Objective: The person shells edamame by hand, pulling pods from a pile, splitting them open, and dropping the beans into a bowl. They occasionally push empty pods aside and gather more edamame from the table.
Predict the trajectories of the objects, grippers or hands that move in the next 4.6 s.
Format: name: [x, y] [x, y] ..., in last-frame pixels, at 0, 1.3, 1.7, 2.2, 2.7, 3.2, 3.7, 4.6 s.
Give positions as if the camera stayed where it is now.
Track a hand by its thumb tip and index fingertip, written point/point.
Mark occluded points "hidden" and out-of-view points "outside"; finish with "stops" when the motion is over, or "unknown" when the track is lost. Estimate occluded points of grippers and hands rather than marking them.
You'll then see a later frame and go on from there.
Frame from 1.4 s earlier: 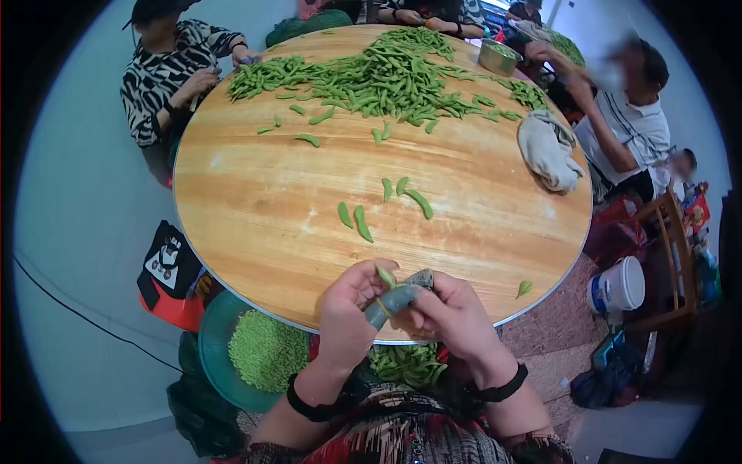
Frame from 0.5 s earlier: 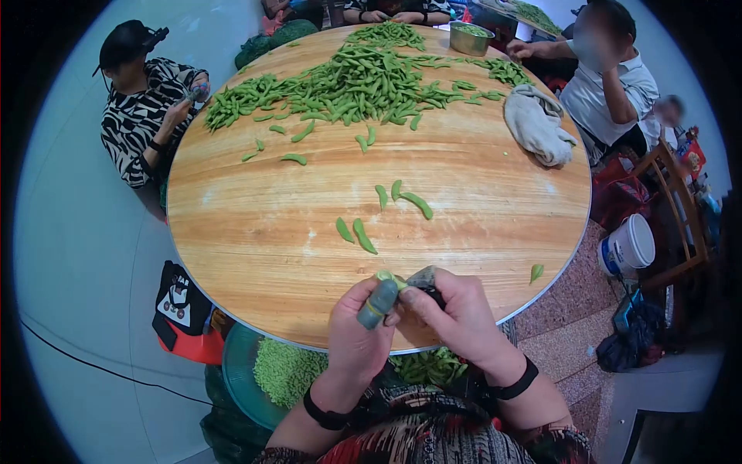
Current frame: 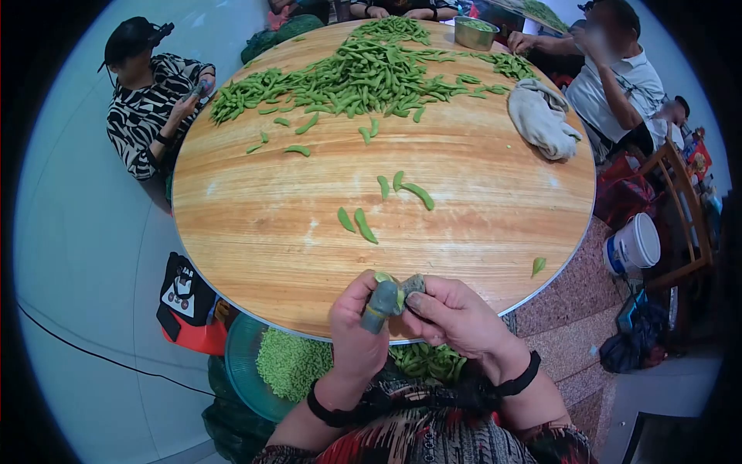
small black-handled blade: [415, 302] [402, 271] [411, 312] hidden hidden hidden [403, 312] [369, 224]
long edamame pod: [364, 226] [373, 269] [375, 276] [381, 289] [394, 283] [405, 261] [364, 286] [334, 281]
handful of shelled beans: hidden hidden hidden [369, 302] [364, 292] [358, 281] hidden hidden
left hand: [389, 290]/[392, 288] [375, 285]/[369, 259] [374, 283]/[381, 273] [408, 298]/[400, 291] [404, 315]/[412, 278] [385, 285]/[381, 250] [365, 281]/[368, 280] [331, 286]/[332, 265]
right hand: [413, 294]/[412, 317] [382, 282]/[389, 280] [407, 294]/[412, 321] [410, 297]/[411, 312] [423, 290]/[419, 306] [432, 244]/[423, 248] [396, 294]/[395, 322] [353, 239]/[361, 245]

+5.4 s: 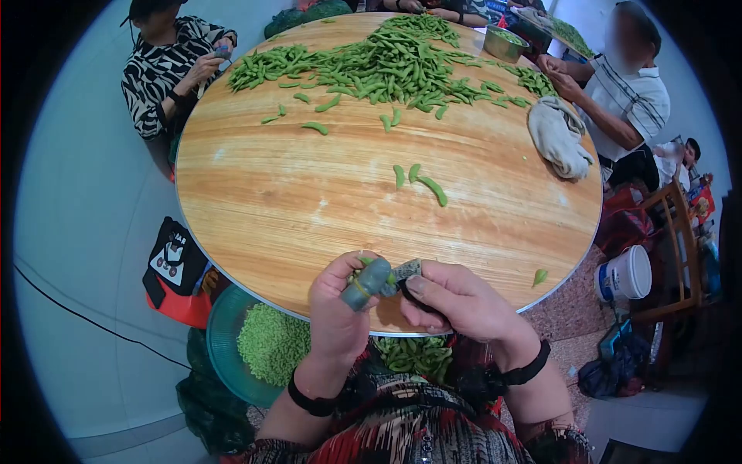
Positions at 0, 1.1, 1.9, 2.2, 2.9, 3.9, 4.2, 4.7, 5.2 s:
small black-handled blade: [417, 298] [449, 288] [468, 265] [451, 301] [457, 287] hidden hidden hidden hidden
flat edamame pod: [373, 266] [413, 285] hidden hidden hidden hidden hidden hidden hidden
long curved edamame pod: [434, 188] [434, 188] [428, 246] [411, 260] [410, 262] [426, 277] [438, 287] [474, 314] hidden
short edamame pod: [399, 176] [399, 176] [399, 176] [399, 176] [399, 176] [399, 176] [399, 176] [399, 176] [417, 200]
handful of shelled beans: [354, 277] [380, 289] hidden hidden [399, 282] [417, 286] [423, 288] [408, 282] [394, 276]
left hand: [376, 278]/[375, 261] [402, 279]/[401, 264] [394, 263]/[407, 244] [408, 263]/[411, 256] [434, 277]/[430, 266] [427, 275]/[419, 232] [438, 292]/[437, 251] [376, 262]/[373, 244] [377, 250]/[380, 218]
right hand: [412, 277]/[419, 309] [429, 289]/[434, 292] [445, 247]/[440, 260] [447, 285]/[445, 308] [440, 282]/[439, 295] [438, 261]/[437, 249] [433, 259]/[425, 252] [447, 286]/[437, 278] [425, 208]/[424, 205]

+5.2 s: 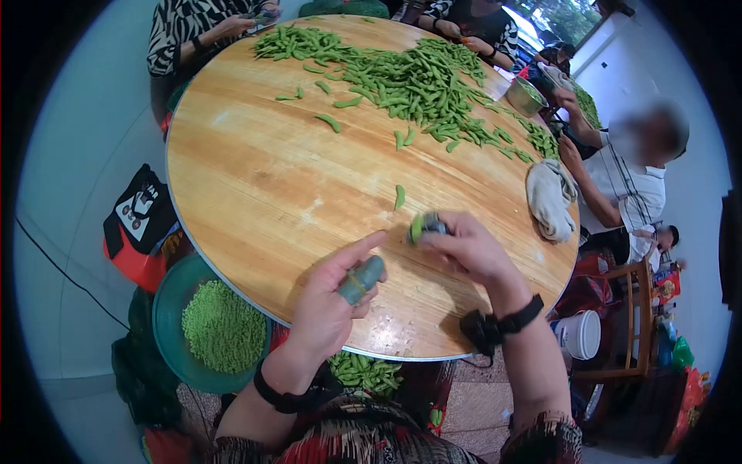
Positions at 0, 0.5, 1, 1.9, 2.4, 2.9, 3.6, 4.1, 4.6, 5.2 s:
small black-handled blade: hidden [449, 320] hidden hidden hidden hidden hidden hidden [442, 291] [445, 340]
short edamame pod: [416, 227] [417, 289] [413, 302] [390, 276] [412, 283] [436, 302] [423, 322] [390, 302] hidden hidden
short edamame pod: [399, 196] [399, 196] [399, 196] [399, 196] [399, 196] [399, 196] [399, 196] [401, 198] [416, 286] [435, 319]
handful of shelled beans: [387, 299] [375, 290] [393, 310] [378, 283] [399, 284] [396, 290] [392, 300] [358, 287] [372, 295] [379, 305]
left hand: [375, 270]/[381, 237] [407, 289]/[407, 272] [424, 323]/[426, 304] [397, 290]/[404, 275] [413, 289]/[420, 276] [430, 289]/[437, 281] [426, 304]/[426, 288] [380, 293]/[389, 270] [399, 294]/[401, 271] [421, 310]/[427, 309]
right hand: [424, 238]/[422, 234] [451, 300]/[443, 326] [431, 314]/[423, 330] [407, 296]/[417, 295] [428, 301]/[433, 300] [446, 305]/[449, 301] [434, 308]/[431, 317] [413, 199]/[412, 188] [427, 294]/[423, 305] [441, 316]/[436, 334]

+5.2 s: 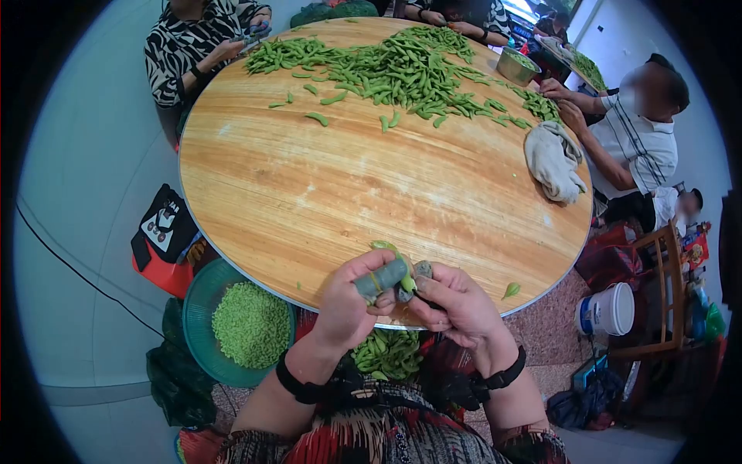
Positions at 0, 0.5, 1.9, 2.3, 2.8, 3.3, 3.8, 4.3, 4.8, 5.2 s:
small black-handled blade: [427, 299] hidden [410, 253] [469, 164] [469, 182] [470, 200] [470, 219] [424, 256] [446, 268] hidden
short edamame pod: [406, 274] [398, 277] [390, 251] hidden hidden hidden hidden hidden hidden hidden
bunch of edamame pods: hidden hidden [408, 108] [408, 108] [399, 103] [407, 158] [415, 191] stops
left hand: [394, 267]/[402, 267] [395, 286]/[400, 256] [246, 337]/[243, 312] [244, 260]/[258, 202] [332, 91]/[315, 79] [401, 184]/[395, 154] [405, 280]/[407, 259] [400, 293]/[402, 271] [417, 246]/[419, 240] [423, 252]/[423, 241]
right hand: [420, 275]/[416, 293] [418, 277]/[412, 290] [400, 256]/[411, 249] [459, 172]/[466, 176] [452, 99]/[457, 96] [423, 163]/[429, 156] [462, 225]/[471, 220] [419, 257]/[426, 255] [445, 246]/[437, 262] [444, 265]/[438, 285]

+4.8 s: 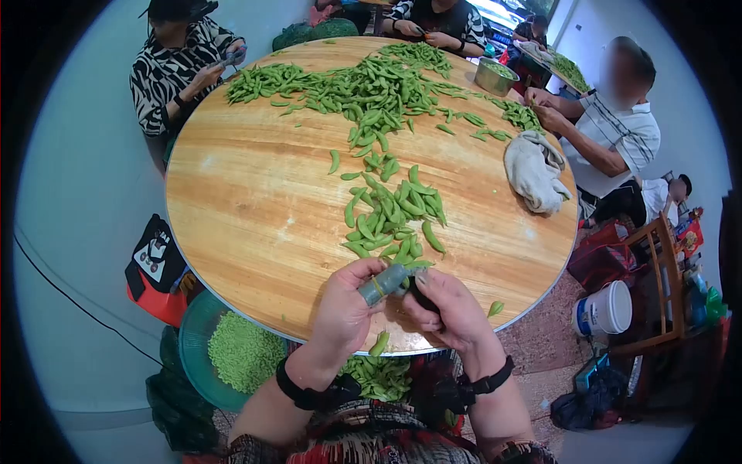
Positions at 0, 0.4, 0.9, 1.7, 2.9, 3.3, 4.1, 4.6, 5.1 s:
small black-handled blade: [421, 296] hidden hidden hidden hidden [409, 351] [416, 335] [511, 300] hidden
small pointed edamame pod: [495, 309] [495, 309] [495, 309] [495, 309] [495, 309] [495, 309] [495, 309] [450, 296] [401, 282]
green edamame pod: [403, 276] [396, 269] [392, 295] [371, 300] [392, 306] [390, 307] [387, 313] [400, 376] hidden
left hand: [390, 276]/[392, 271] [398, 281]/[397, 271] [405, 304]/[403, 292] [365, 302]/[378, 295] [379, 316]/[387, 306] [384, 316]/[387, 315] [392, 334]/[393, 316] [363, 374]/[395, 358] [381, 343]/[396, 323]
right hand: [419, 275]/[411, 291] [419, 293]/[414, 313] [411, 304]/[406, 320] [380, 330]/[392, 331] [407, 326]/[397, 341] [403, 330]/[396, 342] [398, 332]/[392, 344] [502, 287]/[509, 285] [416, 297]/[427, 291]

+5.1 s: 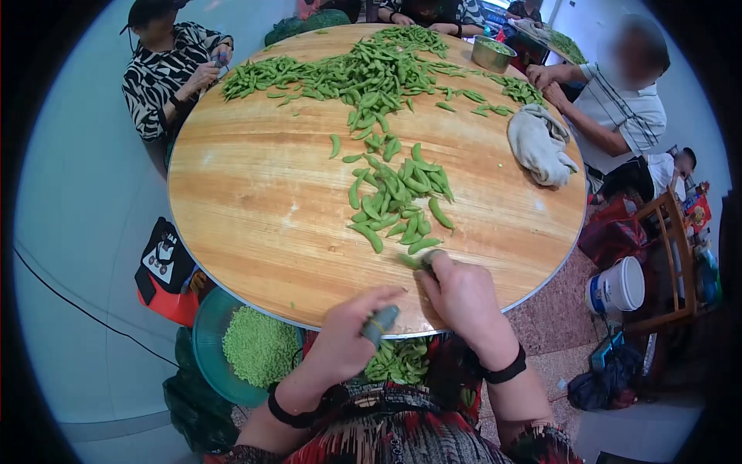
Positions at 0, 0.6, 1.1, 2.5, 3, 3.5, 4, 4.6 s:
small black-handled blade: hidden hidden hidden hidden [427, 249] [446, 245] hidden hidden
small pointed edamame pod: [410, 262] [410, 289] [407, 304] hidden [390, 273] hidden hidden hidden
slender edamame pod: [423, 245] [423, 245] [423, 245] hidden hidden [410, 239] [353, 267] [392, 278]
left hand: [393, 325]/[407, 303] [407, 286]/[394, 289] [396, 286]/[402, 285] [387, 280]/[393, 253] [382, 290]/[386, 278] [350, 275]/[360, 257] [372, 273]/[376, 253] [386, 283]/[396, 280]
right hand: [427, 276]/[437, 269] [435, 308]/[431, 325] [419, 306]/[412, 322] [399, 254]/[395, 243] [406, 248]/[410, 234] [435, 246]/[446, 245] [401, 266]/[396, 272] [411, 298]/[406, 317]

